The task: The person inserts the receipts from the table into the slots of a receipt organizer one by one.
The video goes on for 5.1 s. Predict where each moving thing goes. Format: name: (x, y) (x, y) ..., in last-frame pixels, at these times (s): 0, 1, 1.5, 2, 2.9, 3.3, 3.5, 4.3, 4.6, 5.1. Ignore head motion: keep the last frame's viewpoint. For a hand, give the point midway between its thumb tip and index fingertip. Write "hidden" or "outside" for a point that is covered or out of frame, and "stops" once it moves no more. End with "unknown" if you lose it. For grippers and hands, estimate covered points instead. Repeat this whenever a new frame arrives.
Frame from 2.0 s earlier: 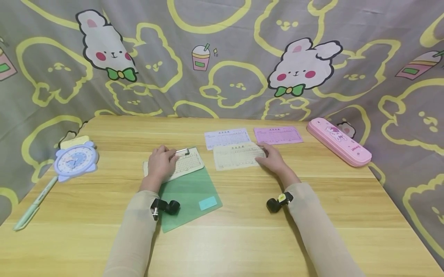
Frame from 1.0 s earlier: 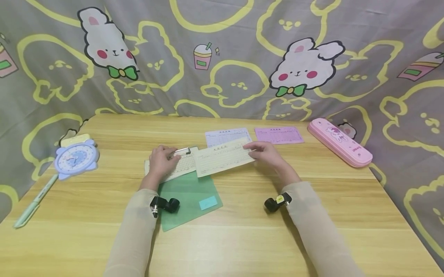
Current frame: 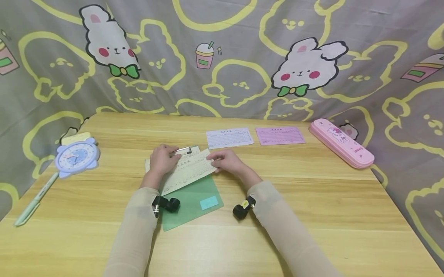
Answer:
pale yellow receipt: (188, 168) (179, 166) (176, 164) stops
right hand: (209, 162) (198, 163) (198, 160) (197, 158) (197, 158) (201, 161) (208, 160) (277, 129) (287, 132) (293, 133)

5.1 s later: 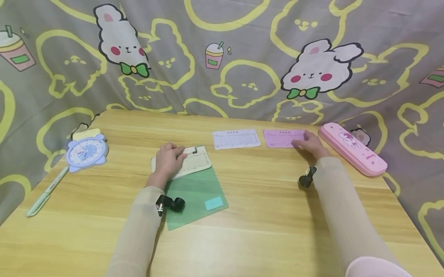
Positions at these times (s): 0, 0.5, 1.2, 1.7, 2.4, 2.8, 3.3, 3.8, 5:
pink receipt: (287, 138) (289, 141) (288, 143) (288, 144) (291, 146) (288, 136) (249, 144) (224, 162) (190, 168)
right hand: (302, 136) (305, 142) (304, 144) (304, 144) (315, 145) (312, 137) (275, 143) (246, 155) (207, 164)

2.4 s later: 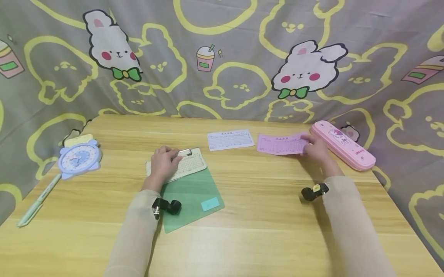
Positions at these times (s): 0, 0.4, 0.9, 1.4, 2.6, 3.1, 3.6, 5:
pink receipt: (283, 144) (279, 135) (242, 144) (218, 163) (185, 169) (180, 168) (177, 168) (177, 164)
right hand: (306, 143) (303, 135) (267, 142) (239, 155) (202, 165) (199, 165) stops

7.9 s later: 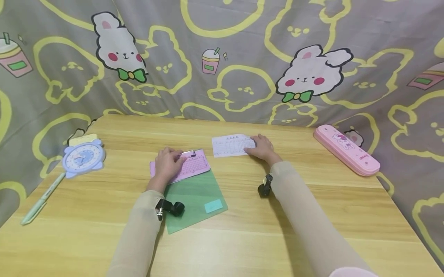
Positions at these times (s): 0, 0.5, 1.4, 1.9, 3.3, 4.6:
white receipt: (234, 145) (235, 149) (237, 146) (212, 170) (185, 167) hidden
right hand: (249, 143) (251, 144) (257, 147) (231, 161) (202, 163) unknown

